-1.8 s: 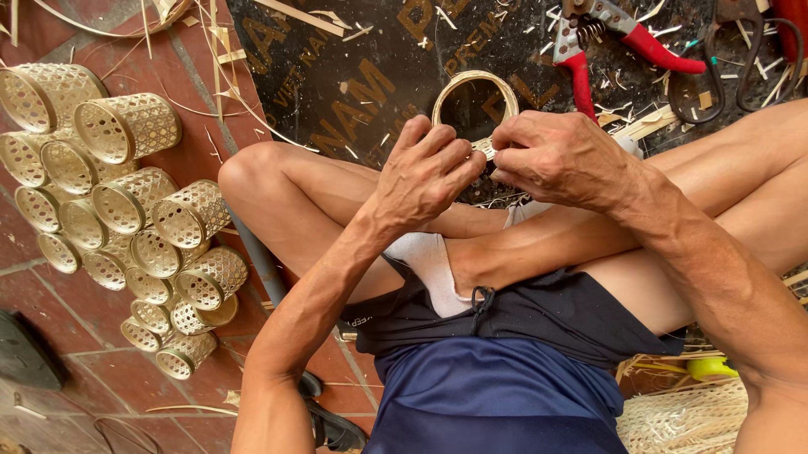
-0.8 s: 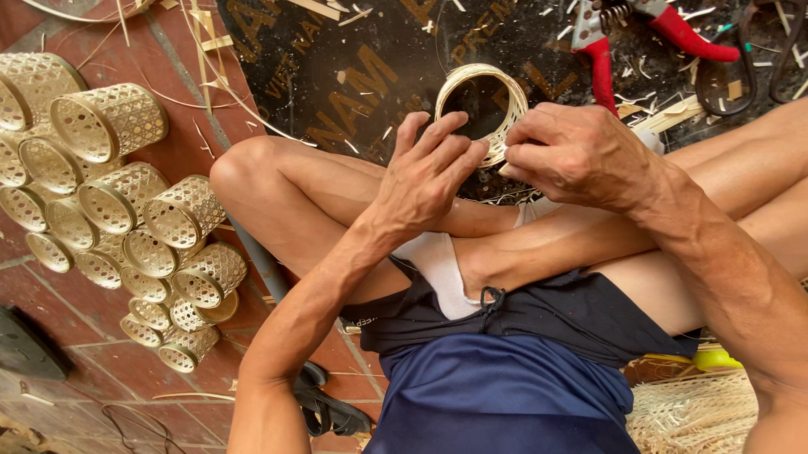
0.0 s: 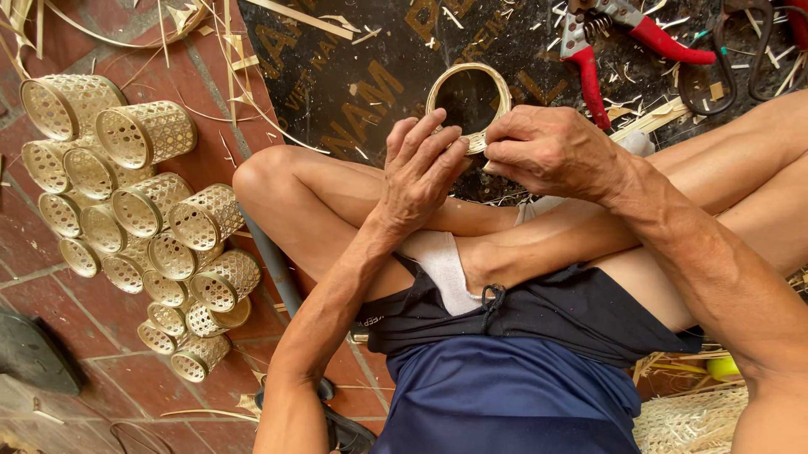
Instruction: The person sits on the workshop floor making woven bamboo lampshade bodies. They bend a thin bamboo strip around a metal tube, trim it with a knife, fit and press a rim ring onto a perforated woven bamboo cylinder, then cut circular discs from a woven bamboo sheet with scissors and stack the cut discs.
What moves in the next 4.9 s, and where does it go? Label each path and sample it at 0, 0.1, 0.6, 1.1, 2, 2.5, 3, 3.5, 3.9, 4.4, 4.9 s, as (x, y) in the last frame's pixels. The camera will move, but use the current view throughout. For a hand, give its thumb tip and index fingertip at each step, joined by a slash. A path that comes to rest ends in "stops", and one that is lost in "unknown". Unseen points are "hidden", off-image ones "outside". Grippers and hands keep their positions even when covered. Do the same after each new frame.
long flat bamboo strip: hidden hidden hidden hidden outside (629, 74) (586, 82) (605, 127) (547, 177) (633, 315) (576, 369)
thin bamboo rim strip: (468, 67) (467, 66) (663, 22) outside hidden hidden hidden hidden hidden hidden hidden
grey metal tube: (273, 265) (273, 265) (273, 265) (273, 265) (273, 265) (273, 265) (254, 251) (267, 258) (279, 237) (419, 237) (413, 260)
left hand: (462, 158)/(462, 140) (462, 154)/(466, 137) (462, 158)/(472, 144) (448, 183)/(453, 163) (424, 138)/(418, 121) (510, 207)/(531, 202) (279, 263)/(289, 267) (287, 253)/(266, 260) (317, 285)/(328, 206) (407, 252)/(464, 229) (408, 262)/(468, 257)
right hand: (492, 165)/(496, 150) (491, 167)/(495, 152) outside outside outside (575, 144)/(556, 112) (562, 109)/(555, 75) (578, 128)/(576, 148) (541, 170)/(543, 180) (612, 312)/(624, 296) outside/(690, 419)

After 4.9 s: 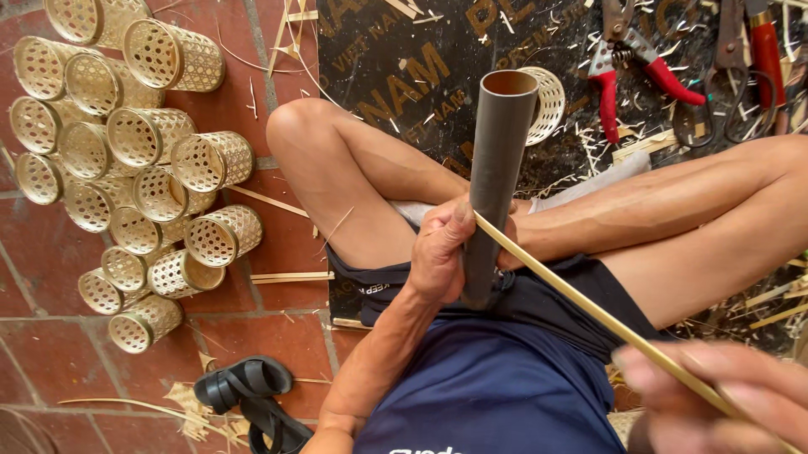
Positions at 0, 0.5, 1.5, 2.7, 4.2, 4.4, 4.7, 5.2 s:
long flat bamboo strip: (606, 318) (545, 343) (544, 254) (535, 222) (455, 214) (433, 267) (447, 228) (526, 176)
grey metal tube: (495, 187) (552, 308) (510, 171) (578, 201) (293, 240) (267, 258) stops
knife with red handle: (761, 35) (761, 35) (761, 35) (761, 35) (761, 35) (761, 35) (761, 35) outside
left hand: (461, 210)/(507, 222) (481, 312)/(534, 342) (472, 215)/(466, 168) (525, 242)/(504, 189) (299, 244)/(280, 244) (318, 220)/(327, 189) (394, 193)/(404, 159) (509, 190)/(513, 165)
right hand: (729, 396)/(696, 367) (636, 191)/(600, 202) (652, 303)/(659, 302) (560, 254)/(562, 247) (442, 276)/(445, 263) (434, 325)/(434, 310) (571, 177)/(561, 162) outside

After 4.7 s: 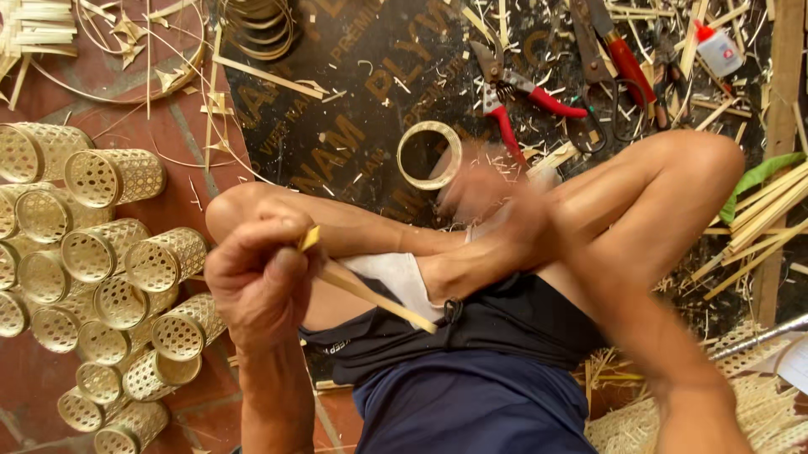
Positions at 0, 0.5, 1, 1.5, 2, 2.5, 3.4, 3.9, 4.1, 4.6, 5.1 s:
long flat bamboo strip: (353, 280) (415, 218) (417, 267) (434, 317) (457, 341) (477, 331) (484, 322) (371, 150) (323, 53) (430, 202) (339, 192)
knife with red handle: (614, 44) outside (518, 269) (510, 355) (501, 369) (529, 366) (497, 313) (486, 296) (484, 258) (482, 153) (481, 282)
thin curved bamboo offcut: hidden hidden hidden hidden hidden hidden (535, 364) (374, 84) (339, 23) (286, 75) (286, 75)
left hand: (295, 261)/(300, 230) (406, 232)/(398, 212) (412, 279)/(417, 249) (424, 333)/(437, 307) (435, 354)/(450, 332) (437, 296)/(437, 279) (431, 240)/(422, 224) (345, 138)/(332, 127) (307, 57)/(309, 69) (426, 229)/(422, 195) (414, 222)/(407, 211)
right hand: (471, 204)/(457, 194) outside (532, 262)/(501, 225) (528, 371)/(480, 312) (524, 400)/(481, 331) (504, 393)/(480, 322) (482, 300)/(468, 250) (441, 219)/(424, 180) (466, 209)/(448, 179) (451, 156)/(457, 143) (507, 258)/(460, 194)

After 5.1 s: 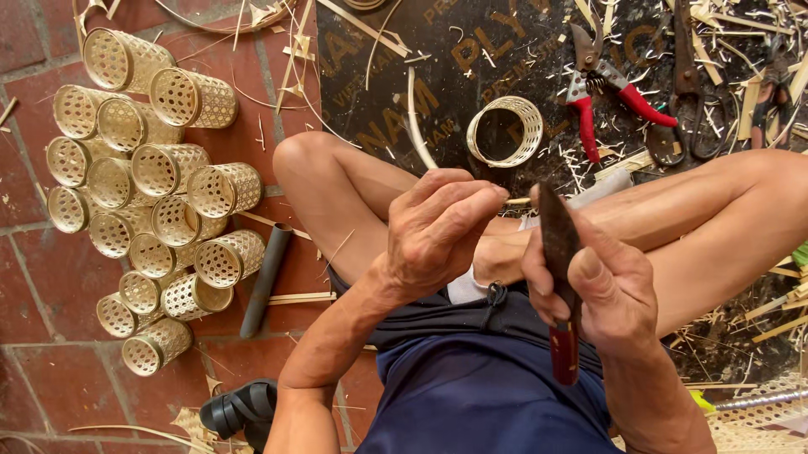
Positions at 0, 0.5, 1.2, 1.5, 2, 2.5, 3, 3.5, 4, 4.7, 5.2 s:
long flat bamboo strip: (427, 158) (444, 153) (449, 163) (446, 170) (500, 220) (408, 162) (400, 157) (410, 138) (426, 195) (423, 172) (397, 152)
knife with red handle: (559, 277) (545, 271) (551, 277) (546, 285) (585, 293) (535, 246) (604, 137) (675, 24) stops
red-handled pruning shears: (597, 86) (597, 86) (597, 86) (597, 86) (597, 86) (597, 86) (597, 86) (597, 86) (597, 86) (596, 83) (553, 227)
left hand: (493, 204)/(497, 190) (497, 205)/(504, 188) (491, 223)/(510, 203) (493, 229)/(504, 211) (492, 207)/(492, 197) (482, 202)/(471, 190) (354, 143)/(368, 136) (382, 144)/(396, 134) (353, 176)/(362, 155) (426, 186)/(432, 167) (483, 181)/(479, 167)
right hand: (598, 257)/(547, 185) (559, 276)/(527, 210) (568, 295)/(534, 237) (560, 298)/(532, 241) (546, 254)/(510, 204) (498, 228)/(487, 188) outside (618, 76)/(599, 79) (555, 179)/(536, 181) (576, 110)/(624, 44) (549, 245)/(552, 169)

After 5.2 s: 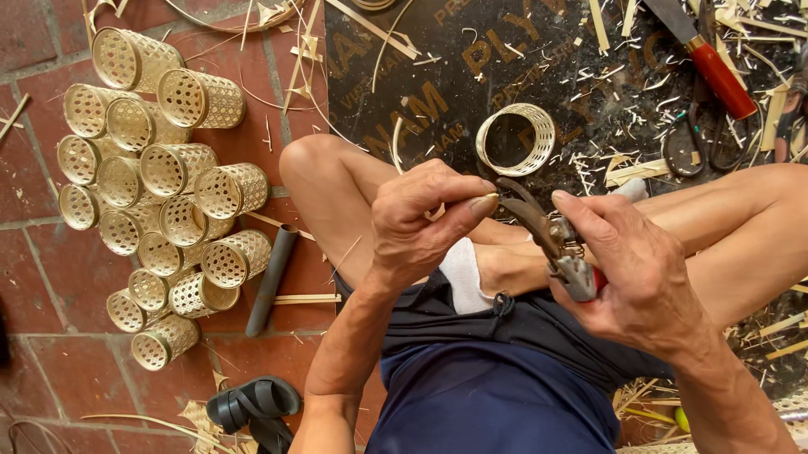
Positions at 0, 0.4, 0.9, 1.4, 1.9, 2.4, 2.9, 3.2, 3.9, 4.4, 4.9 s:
perforated woven bamboo cylinder: (515, 140) (515, 140) (515, 140) (515, 140) (518, 146) (511, 150) (500, 156) (496, 156) (491, 147) (493, 151) (486, 158)
long flat bamboo strip: (401, 170) (396, 173) (461, 172) (554, 171) (517, 120) (512, 126) (502, 132) (498, 133) (492, 124) (496, 127) (490, 139)
red-handled pruning shears: (562, 252) (556, 257) (609, 92) (599, 155) stops
left hand: (490, 202)/(486, 189) (486, 202)/(482, 189) (412, 217)/(418, 205) (385, 192)/(404, 189) (501, 209)/(508, 201) (509, 190)/(504, 189) (493, 189)/(491, 191) (488, 201)/(488, 197) (476, 195)/(474, 188) (477, 193)/(465, 191) (473, 208)/(466, 204)
right hand: (558, 266)/(563, 190) (555, 266)/(553, 205) (601, 108)/(625, 52) (721, 188)/(682, 162) (543, 212)/(539, 201) (534, 211)/(535, 201) (521, 207)/(524, 201) (512, 211)/(521, 199) (498, 203)/(492, 191) (490, 177)/(497, 168) (496, 201)/(506, 199)

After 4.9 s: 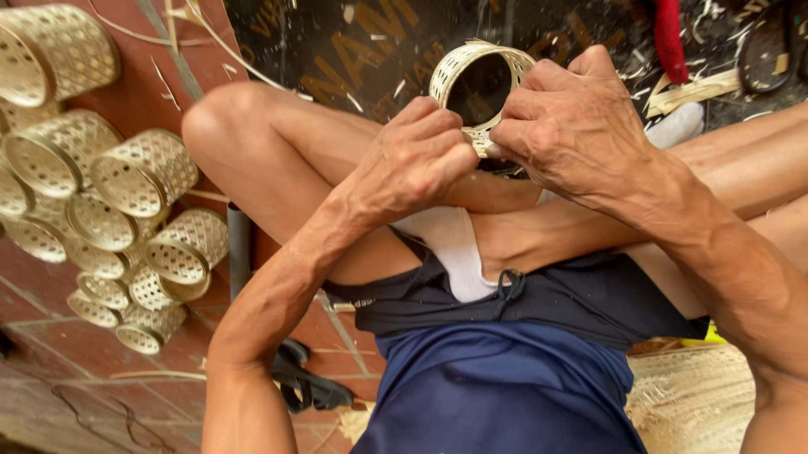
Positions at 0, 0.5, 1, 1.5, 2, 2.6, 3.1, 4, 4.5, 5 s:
perforated woven bamboo cylinder: (484, 96) (475, 202) (480, 216) (486, 220) (488, 217) (498, 207) (492, 196) (481, 200) (475, 197) (475, 198)
long flat bamboo strip: (486, 53) (476, 183) (485, 219) (497, 238) (501, 236) (513, 226) (499, 187) (485, 201) (475, 181) (474, 188)
left hand: (467, 165)/(456, 164) (458, 292)/(445, 287) (460, 314)/(461, 292) (454, 323)/(467, 287) (457, 320)/(469, 286) (462, 315)/(469, 290) (460, 297)/(467, 276) (457, 295)/(474, 256) (450, 288)/(464, 255) (453, 287)/(468, 252)
right hand: (498, 146)/(511, 142) (514, 261)/(508, 252) (516, 293)/(495, 265) (517, 297)/(499, 267) (518, 295)/(503, 258) (527, 289)/(524, 273) (509, 265)/(498, 245) (510, 285)/(495, 254) (504, 264)/(499, 251) (503, 275)/(495, 255)

